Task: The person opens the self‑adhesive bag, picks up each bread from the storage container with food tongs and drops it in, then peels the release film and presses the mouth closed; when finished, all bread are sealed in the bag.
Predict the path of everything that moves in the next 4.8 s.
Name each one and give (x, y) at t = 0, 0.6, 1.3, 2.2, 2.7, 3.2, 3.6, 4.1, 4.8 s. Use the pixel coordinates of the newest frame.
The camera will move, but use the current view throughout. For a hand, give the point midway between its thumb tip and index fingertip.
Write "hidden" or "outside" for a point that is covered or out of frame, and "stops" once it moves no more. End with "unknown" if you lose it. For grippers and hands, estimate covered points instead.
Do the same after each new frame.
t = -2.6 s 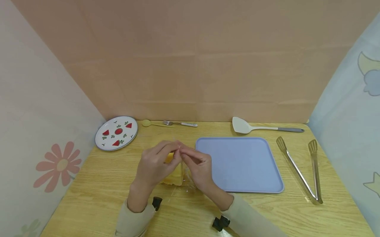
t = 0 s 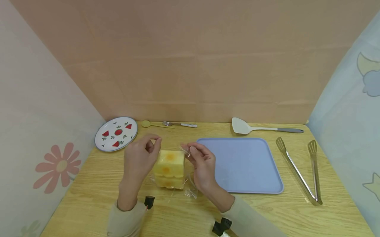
thin translucent release film strip: (168, 142) (139, 134) hidden hidden hidden hidden hidden hidden hidden
left hand: (160, 141) (128, 133) (87, 140) (118, 157) (115, 151) (137, 135) (154, 143) (151, 143) (150, 143)
right hand: (192, 147) (194, 145) (195, 145) (195, 144) (195, 144) (196, 142) (197, 141) (195, 140) (193, 145)

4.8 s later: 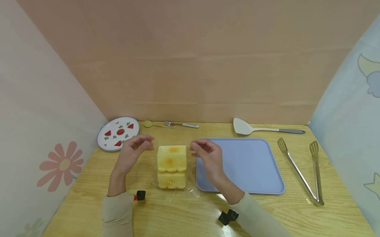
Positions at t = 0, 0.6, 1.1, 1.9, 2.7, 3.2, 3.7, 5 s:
left hand: (153, 143) (148, 143) (149, 144) (146, 147) (150, 149) (149, 147) (153, 142) (157, 140)
right hand: (195, 145) (195, 143) (198, 141) (204, 145) (199, 149) (197, 146) (199, 142) (200, 142)

